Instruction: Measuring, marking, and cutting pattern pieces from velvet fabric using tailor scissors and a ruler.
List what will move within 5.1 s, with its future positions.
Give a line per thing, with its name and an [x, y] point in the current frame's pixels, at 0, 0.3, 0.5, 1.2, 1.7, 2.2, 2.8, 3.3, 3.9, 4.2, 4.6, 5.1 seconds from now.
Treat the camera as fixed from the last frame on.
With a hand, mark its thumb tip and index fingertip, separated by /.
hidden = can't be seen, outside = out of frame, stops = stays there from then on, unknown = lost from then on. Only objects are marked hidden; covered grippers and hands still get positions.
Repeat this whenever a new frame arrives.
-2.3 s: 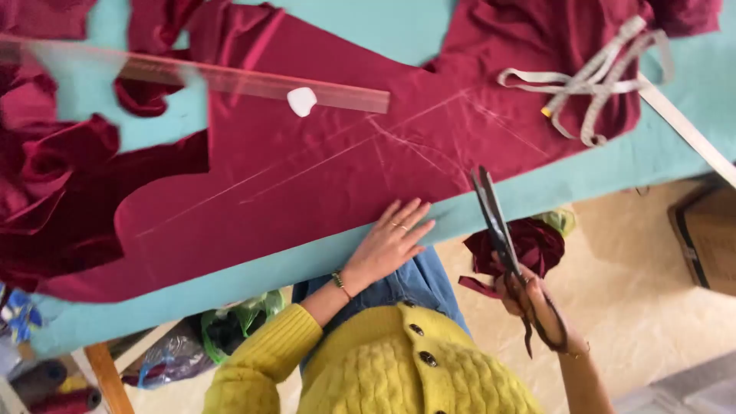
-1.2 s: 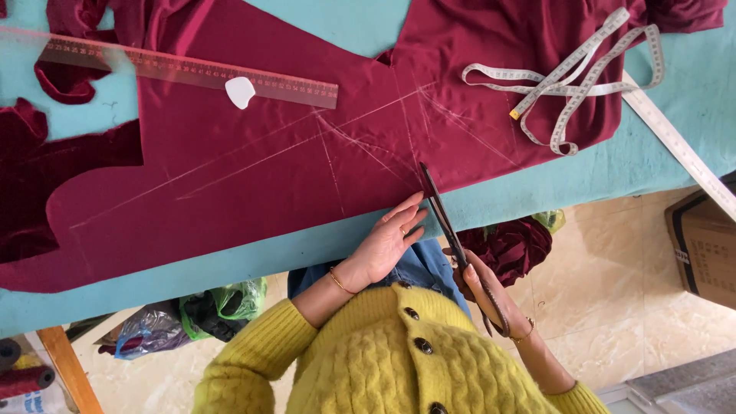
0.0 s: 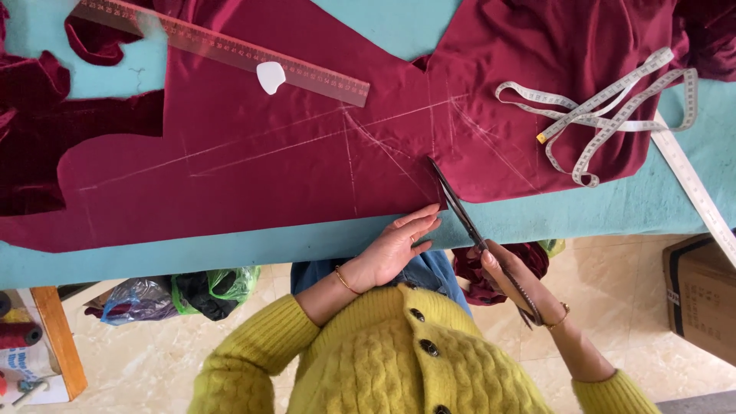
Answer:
large tailor scissors: [480, 241] [483, 225] [487, 219] [483, 191] [477, 181] [467, 177] [442, 185] [429, 185] [410, 186] [405, 184] [404, 178] [443, 103]
long clear plastic ruler: [201, 43] [201, 43] [201, 43] [201, 43] [201, 43] [201, 43] [201, 43] [201, 43] [178, 24] [180, 2] outside outside
white tailor's chalk: [270, 77] [270, 77] [270, 77] [270, 77] [270, 77] [270, 77] [270, 77] [270, 77] [281, 65] [273, 28] [266, 28] [266, 28]
left hand: [432, 219]/[439, 204] [433, 220]/[439, 205] [435, 221]/[440, 206] [439, 220]/[443, 205] [438, 222]/[442, 207] [436, 220]/[442, 205] [433, 221]/[441, 208] [425, 223]/[437, 216] [301, 77]/[282, 45] [285, 37]/[269, 12] [372, 173]/[352, 140] [388, 171]/[370, 137]
right hand: [483, 246]/[482, 265] [484, 225]/[484, 248] [489, 222]/[488, 243] [479, 190]/[492, 212] [472, 183]/[492, 200] [461, 180]/[480, 198] [441, 185]/[456, 208] [424, 191]/[439, 215] [407, 191]/[417, 220] [399, 192]/[409, 215] [403, 187]/[404, 211] [458, 114]/[433, 111]

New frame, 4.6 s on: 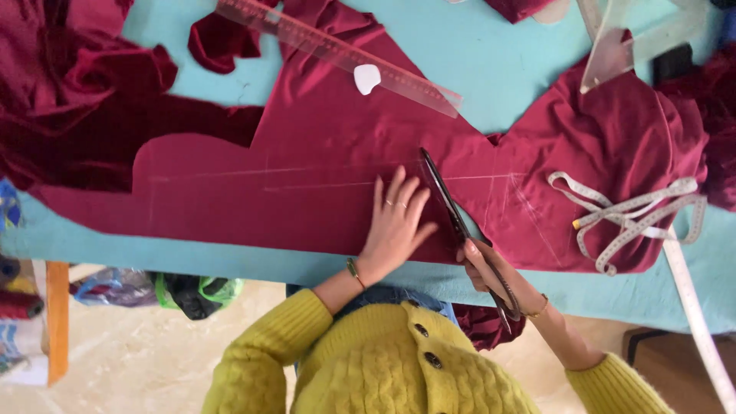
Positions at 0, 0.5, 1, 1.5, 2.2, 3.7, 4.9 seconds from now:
large tailor scissors: [466, 236] [511, 178] [485, 140] [469, 142] [416, 145] [303, 156] [268, 155]
left hand: [436, 224]/[426, 192] [447, 224]/[440, 191] [452, 226]/[448, 194] [453, 223]/[447, 195] [451, 223]/[445, 195] [418, 251]/[417, 201] [220, 205]/[194, 186]
right hand: [465, 244]/[459, 265] [525, 192]/[497, 181] [503, 153]/[473, 150] [468, 154]/[459, 152] [416, 160]/[425, 159] [303, 172]/[327, 168] [261, 169]/[286, 167]

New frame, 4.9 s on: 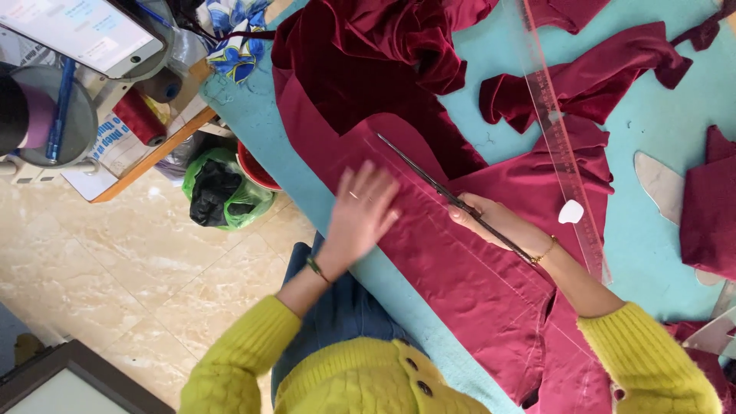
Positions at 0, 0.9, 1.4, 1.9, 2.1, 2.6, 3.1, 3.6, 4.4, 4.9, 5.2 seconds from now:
large tailor scissors: [457, 201] [441, 198] [437, 260] [345, 353] [306, 353] [261, 234] [239, 205] [244, 193] [252, 184] [267, 181] [275, 178]
left hand: [399, 209]/[399, 183] [351, 134]/[353, 106] [345, 134]/[353, 108] [318, 142]/[316, 110] [291, 158]/[295, 131] [297, 159]/[313, 142] [311, 121]/[342, 123] [310, 119]/[340, 122] [312, 117]/[342, 120] stops
right hand: [447, 209]/[456, 218] [429, 200]/[437, 218] [433, 269]/[425, 275] [347, 375]/[331, 350] [310, 368]/[292, 342] [261, 246]/[253, 226] [226, 210]/[235, 195] [233, 191]/[241, 179] [248, 180]/[234, 178] [261, 177]/[247, 178] [268, 176]/[253, 179]

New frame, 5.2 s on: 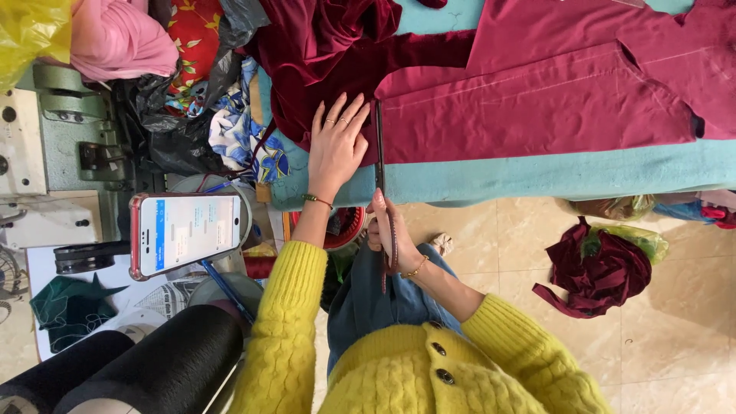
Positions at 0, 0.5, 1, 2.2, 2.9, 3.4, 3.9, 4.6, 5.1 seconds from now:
large tailor scissors: [381, 190] [483, 186] [616, 194] outside outside stops
long chalk-marked velvet pattern piece: [535, 113] [535, 113] [535, 113] [526, 134] [532, 116] outside outside outside outside
left hand: [359, 131]/[371, 104] [377, 129]/[368, 101] [510, 127]/[509, 95] [425, 136]/[414, 132] [471, 83]/[468, 76] outside [557, 4]/outside [568, 3]/outside [723, 14]/outside
right hand: [377, 192]/[367, 210] [478, 205]/[458, 203] [605, 204]/[621, 196] outside [624, 72]/[623, 52] outside outside outside outside

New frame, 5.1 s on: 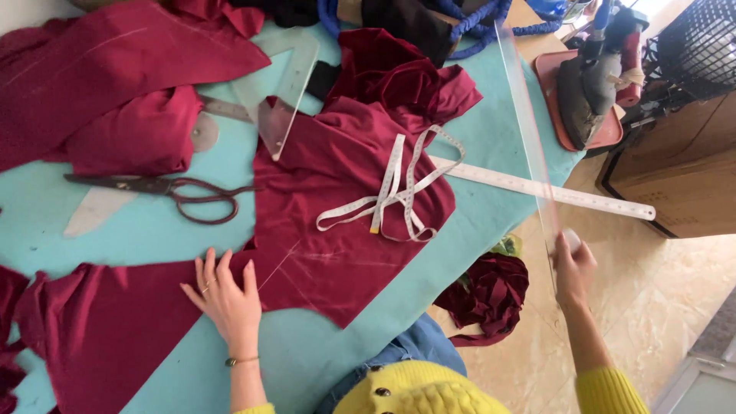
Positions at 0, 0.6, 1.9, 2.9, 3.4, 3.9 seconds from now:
long clear plastic ruler: [529, 138] [517, 116] outside stops
white tailor's chalk: [570, 240] [519, 162] hidden hidden hidden hidden
large burgundy velvet fabric: [316, 224] [316, 234] [292, 302] [223, 381] [63, 254] [147, 294]
left hand: [249, 265]/[230, 255] [244, 265]/[229, 265] outside outside outside outside
right hand: [560, 235]/[556, 250] [519, 154]/[524, 167] outside [398, 204]/[366, 193] unknown

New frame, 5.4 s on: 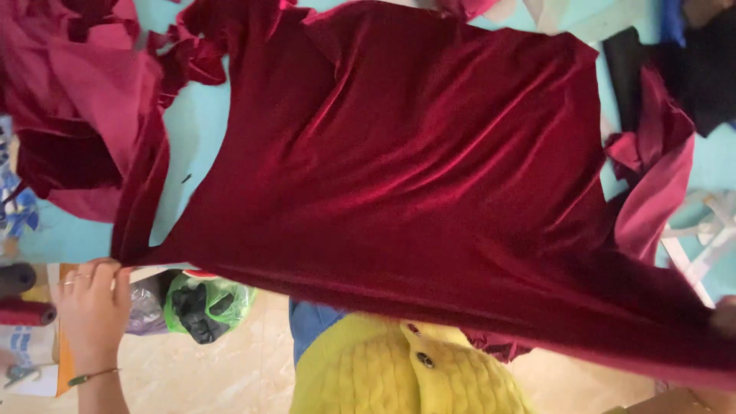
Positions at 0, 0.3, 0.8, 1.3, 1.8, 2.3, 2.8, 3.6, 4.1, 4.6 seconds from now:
large burgundy velvet fabric: [414, 173] [347, 180] [420, 180] [548, 160] [498, 183] stops
burgundy velvet remnant: [69, 115] [69, 115] [69, 115] [71, 133] outside [193, 255] [344, 181] [288, 161] [225, 155] [142, 148]
left hand: [129, 265]/[122, 271] [244, 238]/[237, 247] [329, 219]/[322, 208] [212, 196]/[191, 185] [364, 204]/[349, 196] [297, 245]/[284, 231] [266, 225]/[257, 218] [116, 150]/[86, 128] unknown
right hand: [703, 313]/[714, 334] [495, 223]/[507, 183] [567, 176]/[570, 156] [585, 136]/[596, 106] [372, 217]/[358, 177] unknown

